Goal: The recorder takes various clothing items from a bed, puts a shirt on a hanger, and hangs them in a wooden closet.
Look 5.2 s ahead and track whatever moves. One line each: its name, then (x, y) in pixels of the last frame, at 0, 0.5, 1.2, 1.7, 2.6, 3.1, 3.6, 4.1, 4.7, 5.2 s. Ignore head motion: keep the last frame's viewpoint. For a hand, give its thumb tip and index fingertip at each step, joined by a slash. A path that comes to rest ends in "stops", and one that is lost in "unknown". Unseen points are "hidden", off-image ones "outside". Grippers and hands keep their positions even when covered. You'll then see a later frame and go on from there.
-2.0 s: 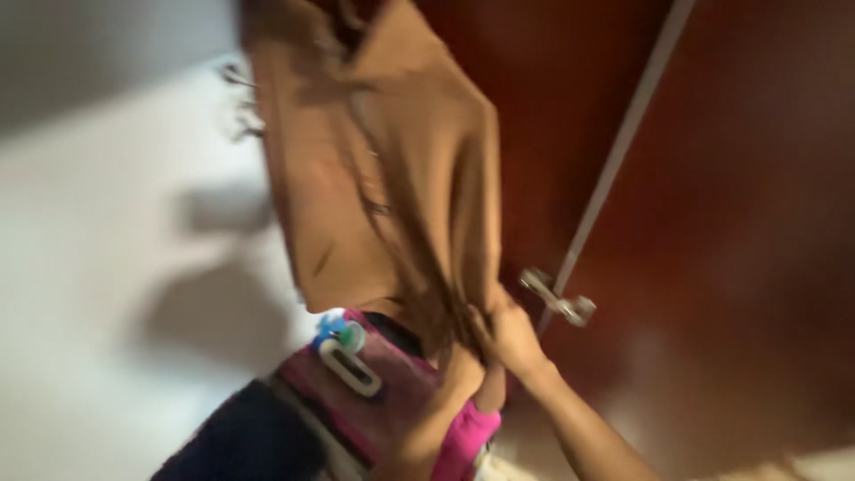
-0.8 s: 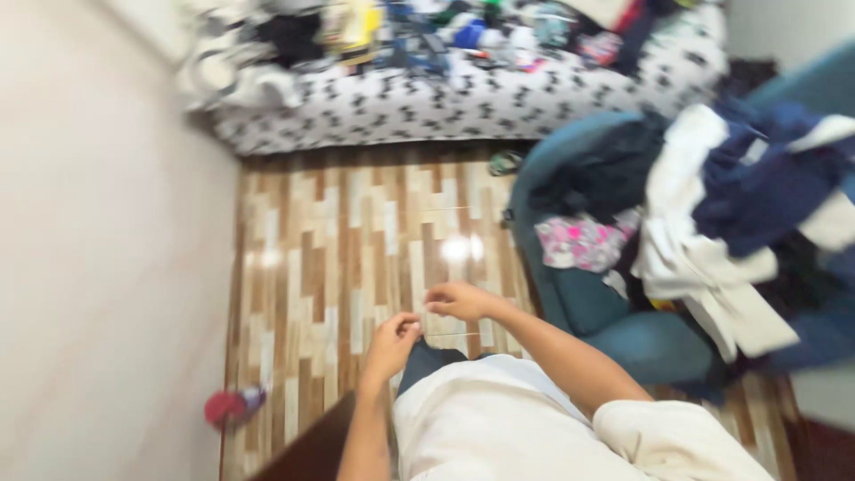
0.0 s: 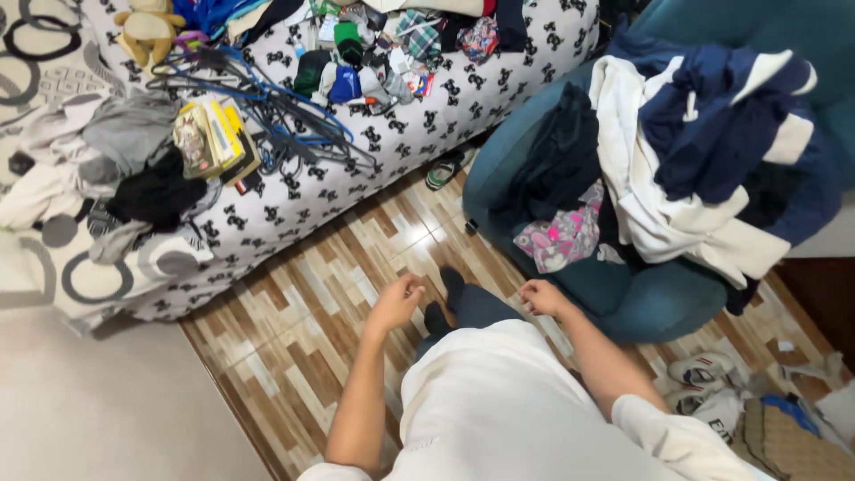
black graphic T-shirt: hidden hidden (527, 14) (527, 14) (485, 50) (402, 112) (378, 136) (333, 164) (339, 167) (330, 152)
left hand: (422, 288)/(421, 281) (430, 227)/(431, 229) (405, 143)/(408, 145) (424, 120)/(427, 123) (415, 68)/(428, 75) (344, 62)/(350, 51) (335, 107)/(321, 81) (295, 111)/(283, 118) (299, 112)/(288, 125) (292, 102)/(281, 113)
right hand: (521, 291)/(519, 293) (502, 228)/(499, 228) (502, 150)/(498, 150) (504, 12)/outside (478, 12)/(491, 2) (432, 97)/(429, 92) (359, 88)/(354, 97) (300, 85)/(296, 85) (268, 82)/(263, 81) (267, 43)/(268, 52)

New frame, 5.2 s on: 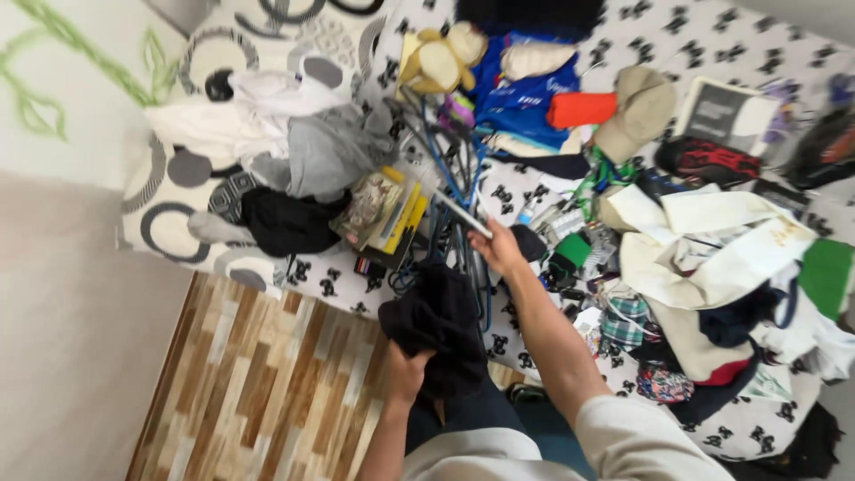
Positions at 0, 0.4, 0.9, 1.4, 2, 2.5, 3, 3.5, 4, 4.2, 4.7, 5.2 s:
black graphic T-shirt: (436, 325) (455, 299) (464, 273) (479, 276) (516, 311) (526, 305) (567, 264) (541, 262) (533, 233) (497, 264) (541, 280) (554, 294)
white plastic hanger: (457, 210) (515, 250) (544, 320) (553, 275) (622, 305) (791, 298) (750, 284) (724, 294) (678, 287) (634, 249) (649, 267) (705, 299)
left hand: (430, 351)/(415, 332) (427, 332)/(427, 310) (440, 344)/(439, 319) (468, 403)/(480, 335) (518, 322)/(505, 280) (462, 307)/(478, 293) (477, 346)/(478, 333) (474, 258)/(495, 240) (552, 329)/(549, 307) (553, 364)/(559, 355) (497, 319)/(493, 287) (500, 339)/(509, 322)
right hand: (490, 216)/(482, 220) (547, 294)/(536, 294) (567, 412)/(540, 390) (531, 341)/(520, 345) (594, 410)/(573, 394) (714, 375)/(686, 366) (690, 329)/(672, 332) (671, 357)/(656, 367) (651, 371)/(618, 354) (583, 335)/(612, 363) (610, 342)/(629, 356) (629, 376)/(654, 373)

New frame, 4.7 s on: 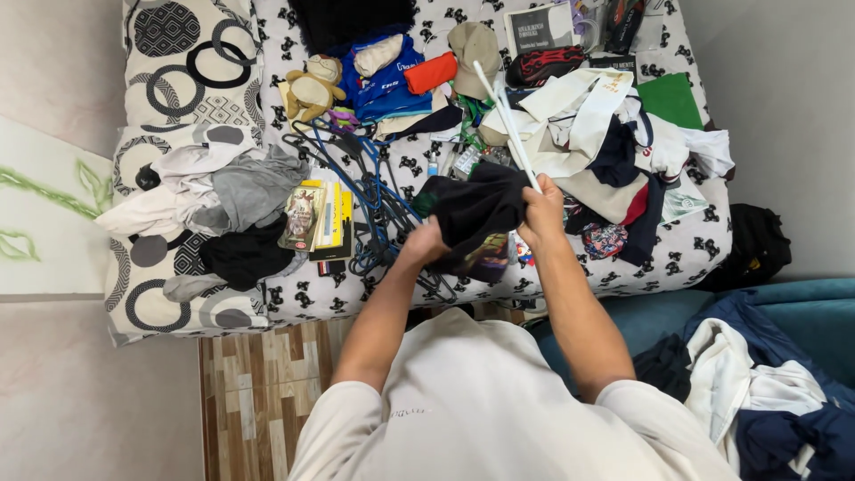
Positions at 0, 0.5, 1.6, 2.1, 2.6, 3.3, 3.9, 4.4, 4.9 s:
black graphic T-shirt: (478, 216) (494, 219) (453, 213) (477, 213) (480, 216) (454, 223) (468, 228) (446, 237) (445, 237)
white plastic hanger: (508, 123) (548, 120) (530, 214) (513, 207) (532, 205) (483, 193) (461, 202) (454, 211) (464, 207)
left hand: (451, 247)/(436, 227) (458, 255)/(459, 241) (457, 151)/(446, 155) (484, 170)/(485, 163) (494, 197)/(484, 183) (451, 194)/(444, 181) (429, 209)/(421, 198) (422, 217)/(419, 204) (406, 211)/(406, 194)
right hand: (518, 192)/(533, 191) (541, 205)/(552, 190) (634, 291)/(606, 312) (593, 249)/(567, 275) (595, 238)/(576, 211) (512, 237)/(527, 236) (530, 236)/(544, 199) (501, 241)/(507, 228) (511, 233)/(520, 231)

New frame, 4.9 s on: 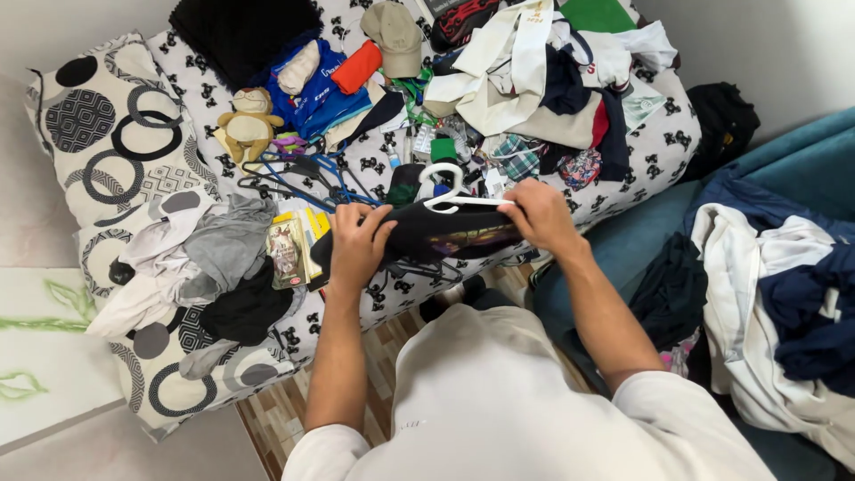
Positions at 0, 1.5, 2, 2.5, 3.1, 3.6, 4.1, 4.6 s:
black graphic T-shirt: (441, 234) (423, 195) (417, 201) (447, 228) (513, 181) (515, 153) (496, 154) (517, 152)
white plastic hanger: (448, 199) (425, 133) (424, 155) (472, 174) (490, 159) (465, 184) (464, 182) (478, 168)
white and navy jacket with maroon stripes: (584, 73) (584, 73) (584, 73) (584, 73) (584, 73) (584, 73) (566, 74) outside
left hand: (394, 224)/(388, 208) (327, 199)/(312, 199) (326, 203)/(315, 203) (337, 204)/(330, 199) (479, 170)/(468, 173) (459, 184)/(451, 193) (461, 185)/(455, 195) (473, 170)/(464, 182)
right hand: (501, 206)/(509, 201) (530, 142)/(536, 132) (515, 156)/(520, 140) (536, 182)/(552, 171) (565, 148)/(571, 137) (554, 101)/(575, 91) (557, 92)/(563, 95) outside

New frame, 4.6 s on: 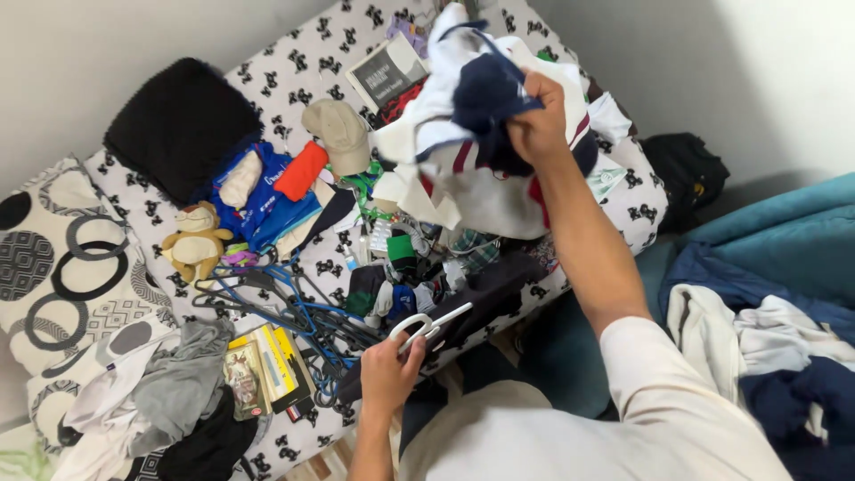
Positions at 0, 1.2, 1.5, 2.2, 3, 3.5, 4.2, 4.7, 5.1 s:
black graphic T-shirt: (468, 307) (447, 398) (436, 420) (423, 451) (428, 424) (426, 381) (414, 388) (397, 376) (367, 386)
white plastic hanger: (427, 329) (429, 374) (414, 402) (408, 421) (415, 386) (406, 331) (368, 348) (348, 333) (353, 331)
white and navy jacket with maroon stripes: (488, 114) (453, 321) (434, 345) (432, 413) (412, 325) (388, 337) (382, 315) (348, 311) (366, 333)
left hand: (421, 336)/(414, 344) (401, 358)/(397, 350) (373, 380)/(371, 359) (385, 383)/(380, 351) (388, 371)/(344, 327) (372, 318)/(362, 305) (322, 337)/(311, 333) (296, 327)/(285, 330) (301, 322)/(291, 325)
right hand: (506, 104)/(529, 108) (560, 203)/(529, 231) (496, 262)/(500, 251) (432, 346)/(405, 321) (445, 263)/(450, 235) (427, 306)/(404, 292) (473, 253)/(475, 246) (440, 284)/(441, 261) (378, 345)/(390, 326)

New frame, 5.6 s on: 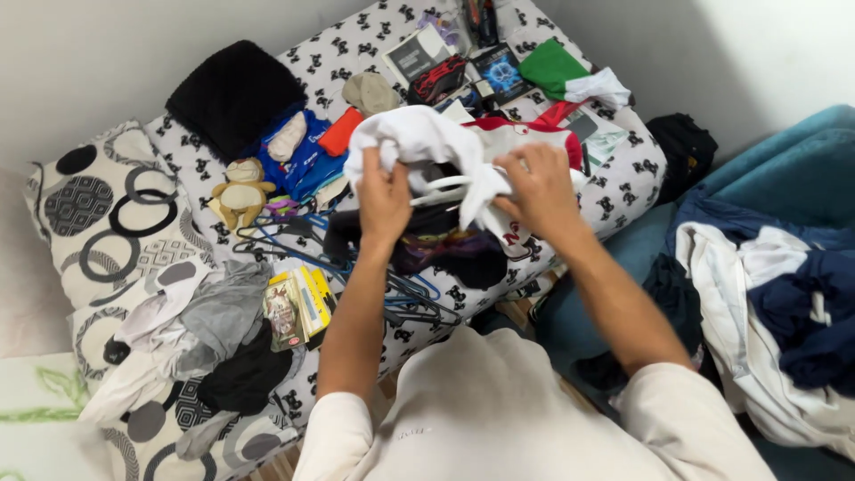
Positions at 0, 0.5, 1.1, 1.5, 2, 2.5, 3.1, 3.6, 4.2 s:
black graphic T-shirt: (441, 243) (498, 251) (567, 305) (585, 301) (601, 321) (624, 270) (584, 287) (609, 264) (583, 282)
white plastic hanger: (448, 187) (568, 183) (726, 279) (745, 266) (698, 289) (780, 258) (658, 252) (717, 235) (729, 244)
white and navy jacket with maroon stripes: (434, 150) (555, 159) (678, 201) (719, 335) (655, 260) (728, 321) (641, 243) (650, 205) (650, 213)
left hand: (399, 159)/(388, 151) (479, 143)/(475, 124) (668, 156)/(710, 81) (632, 306)/(651, 262) (550, 202)/(554, 188) (538, 224)/(536, 213) (587, 207)/(587, 187) (522, 226)/(524, 212) (495, 230)/(496, 207)
right hand: (491, 194)/(505, 159) (619, 205)/(637, 209) (738, 304)/(737, 287) (755, 308)/(758, 302) (739, 324)/(736, 312) (780, 299)/(773, 292) (673, 296)/(687, 302) (714, 284)/(719, 298) (714, 288)/(717, 295)

